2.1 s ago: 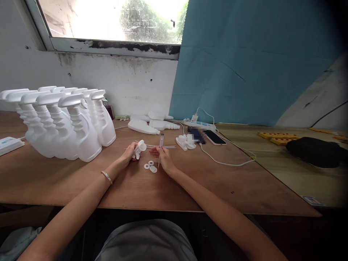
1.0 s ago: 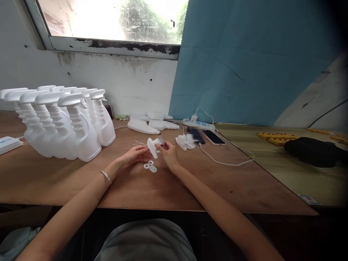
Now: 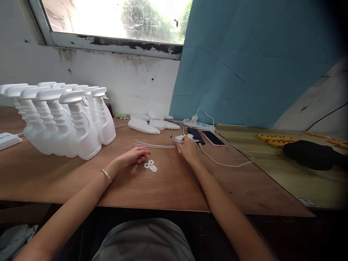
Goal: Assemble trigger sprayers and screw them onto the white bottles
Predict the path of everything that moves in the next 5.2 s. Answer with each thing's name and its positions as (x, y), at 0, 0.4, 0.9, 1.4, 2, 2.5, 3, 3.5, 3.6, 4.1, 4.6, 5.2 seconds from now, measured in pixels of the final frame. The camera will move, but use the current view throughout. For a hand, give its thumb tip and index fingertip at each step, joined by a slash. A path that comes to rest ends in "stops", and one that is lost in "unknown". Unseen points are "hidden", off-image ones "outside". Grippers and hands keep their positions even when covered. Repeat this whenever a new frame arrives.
white trigger sprayer head: (178, 142) (178, 144) (178, 144) (176, 144) (175, 145) stops
small clear-handled screwdriver: (175, 139) (175, 139) (175, 139) (173, 139) (173, 139) (188, 134) (198, 136) hidden hidden hidden (168, 141) (149, 156)
bunch of thin dip tubes: (154, 146) (154, 146) (154, 146) (154, 146) (154, 146) (154, 146) (154, 146) (151, 146) (151, 146) (143, 147) (141, 147) (135, 147)
left hand: (149, 152)/(150, 154) (149, 152)/(150, 154) (150, 152)/(150, 154) (150, 152)/(150, 154) (149, 152)/(150, 154) (149, 153)/(150, 154) (147, 151)/(148, 151) (142, 147)/(143, 145) (143, 146)/(143, 147) (133, 147)/(134, 150) (133, 150)/(135, 148) (109, 126)/(93, 111)
right hand: (178, 141)/(182, 140) (177, 142)/(180, 142) (177, 142)/(181, 142) (175, 142)/(177, 142) (173, 142)/(176, 143) (187, 133)/(188, 133) (196, 140)/(199, 139) (191, 141)/(195, 142) (191, 141)/(195, 142) (191, 143)/(194, 143) (172, 143)/(171, 141) (156, 154)/(154, 154)

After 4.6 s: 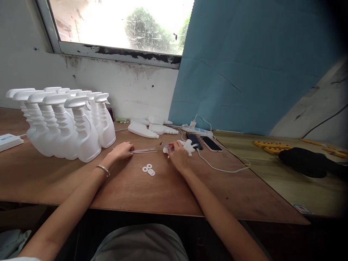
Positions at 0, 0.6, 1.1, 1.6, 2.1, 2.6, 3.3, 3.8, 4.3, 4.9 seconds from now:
small clear-handled screwdriver: (165, 146) (148, 159) (146, 161) (149, 162) stops
white plastic bottle: (88, 139) (88, 139) (88, 136) (104, 134) (142, 149) (144, 150) (149, 140) (152, 136) (154, 140) (157, 131)
white trigger sprayer head: (77, 104) (77, 104) (79, 104) (60, 95) (125, 114) (110, 129) (110, 127) (110, 126) (115, 128) (109, 129)
left hand: (132, 153)/(134, 152) (109, 129)/(95, 115) (94, 125)/(76, 120) (100, 116)/(92, 118) (134, 126)/(135, 130) (119, 127)/(116, 132) (121, 125)/(119, 130) (118, 120)/(123, 121) (125, 124)/(131, 126) (127, 126)/(133, 122)
right hand: (170, 148)/(169, 145) (154, 158)/(152, 158) (150, 163)/(148, 161) (147, 162)/(149, 151) (150, 158)/(152, 150) (153, 155)/(155, 147) (160, 147)/(169, 134) (162, 147)/(180, 128) (168, 148)/(170, 142) (170, 144)/(168, 135)

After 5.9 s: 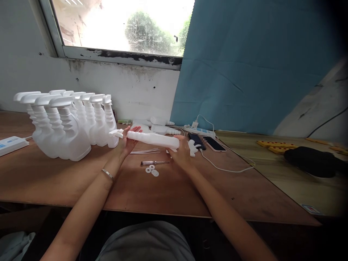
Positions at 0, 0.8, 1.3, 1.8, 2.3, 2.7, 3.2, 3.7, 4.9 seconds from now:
white plastic bottle: (156, 139) (169, 137) (195, 126) (157, 133) (146, 138) (146, 138) (143, 140) stops
white trigger sprayer head: (117, 133) (114, 139) (106, 141) (106, 140) (106, 140) (108, 140) (137, 142) (139, 146) (150, 151)
thin translucent dip tube: hidden hidden (140, 128) (141, 126) (144, 130) (147, 131) (182, 161) (187, 151) (185, 135)
left hand: (130, 126)/(136, 127) (128, 131)/(128, 133) (117, 130)/(119, 132) (116, 129)/(120, 131) (120, 129)/(123, 131) (121, 128)/(124, 130) (146, 135)/(157, 143) (152, 139)/(164, 147) (152, 141)/(155, 145)
right hand: (168, 147)/(174, 136) (187, 142)/(188, 135) (202, 137)/(212, 132) (167, 140)/(169, 133) (159, 144)/(152, 136) (152, 147)/(149, 138) (153, 153)/(152, 144) (151, 146)/(149, 145) (155, 145)/(154, 145)

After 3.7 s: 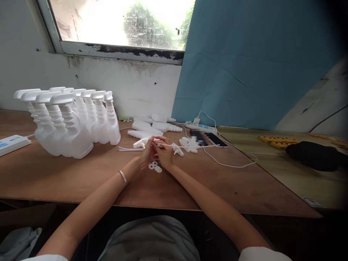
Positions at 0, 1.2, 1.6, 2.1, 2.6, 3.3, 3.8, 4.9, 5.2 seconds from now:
white trigger sprayer head: (142, 143) (152, 148) (153, 148) (153, 148) (153, 148) (152, 149) (152, 148) (153, 145) (153, 149)
thin translucent dip tube: (190, 147) (188, 131) (189, 130) (187, 127) (189, 128) (181, 123) (176, 116) (208, 135) (161, 144)
left hand: (154, 136)/(166, 144) (154, 138)/(157, 142) (155, 138)/(159, 142) (156, 139)/(160, 142) (157, 139)/(161, 140) (156, 140)/(158, 142) (156, 140)/(156, 146) (155, 137)/(155, 144) (158, 140)/(156, 149)
right hand: (154, 143)/(151, 142) (158, 142)/(157, 142) (158, 142)/(156, 142) (159, 141)/(157, 142) (159, 141)/(159, 142) (158, 141)/(157, 142) (157, 144)/(155, 142) (171, 136)/(169, 137) (162, 141)/(162, 143)

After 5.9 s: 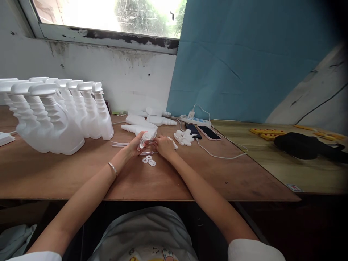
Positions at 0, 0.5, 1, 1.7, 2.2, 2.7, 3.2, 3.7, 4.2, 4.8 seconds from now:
small clear-handled screwdriver: (152, 152) (148, 153) (167, 130) (156, 138) (153, 140) (159, 131) (160, 130) (161, 130) (158, 134) (165, 141)
white trigger sprayer head: (144, 139) (139, 137) (137, 135) (140, 138) (140, 138) (139, 140) (139, 139) (140, 142) (142, 146) (142, 149)
thin translucent dip tube: (136, 143) (144, 143) (144, 143) hidden hidden hidden hidden hidden hidden hidden
left hand: (147, 132)/(147, 138) (141, 128)/(142, 134) (140, 128)/(141, 133) (143, 132)/(143, 137) (143, 133)/(142, 138) (141, 134)/(142, 140) (140, 132)/(141, 138) (144, 136)/(142, 141) (143, 140)/(143, 139) (146, 145)/(145, 149)
right hand: (153, 142)/(153, 140) (145, 153)/(145, 151) (163, 132)/(168, 128) (152, 140)/(156, 134) (149, 142)/(151, 138) (159, 129)/(164, 129) (159, 128)/(165, 128) (161, 127)/(167, 127) (159, 129)/(163, 126) (162, 132)/(164, 135)

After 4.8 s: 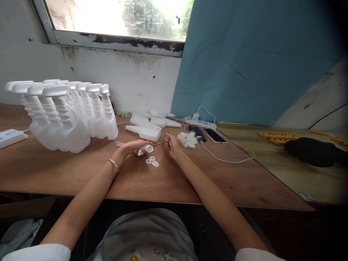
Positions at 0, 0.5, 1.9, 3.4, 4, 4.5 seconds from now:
small clear-handled screwdriver: (169, 142) (160, 147) hidden (157, 158) stops
white trigger sprayer head: (146, 149) (145, 150) (146, 148) (167, 134) (175, 130) (178, 130)
left hand: (149, 146)/(149, 150) (151, 153)/(150, 151) (151, 149)/(143, 151) (149, 134)/(151, 140) (151, 139)/(152, 141) (151, 140)/(152, 141)
right hand: (165, 134)/(168, 137) (156, 142)/(159, 145) (152, 151)/(153, 147) (169, 132)/(173, 126) (166, 139)/(169, 132) (179, 139)/(173, 131)

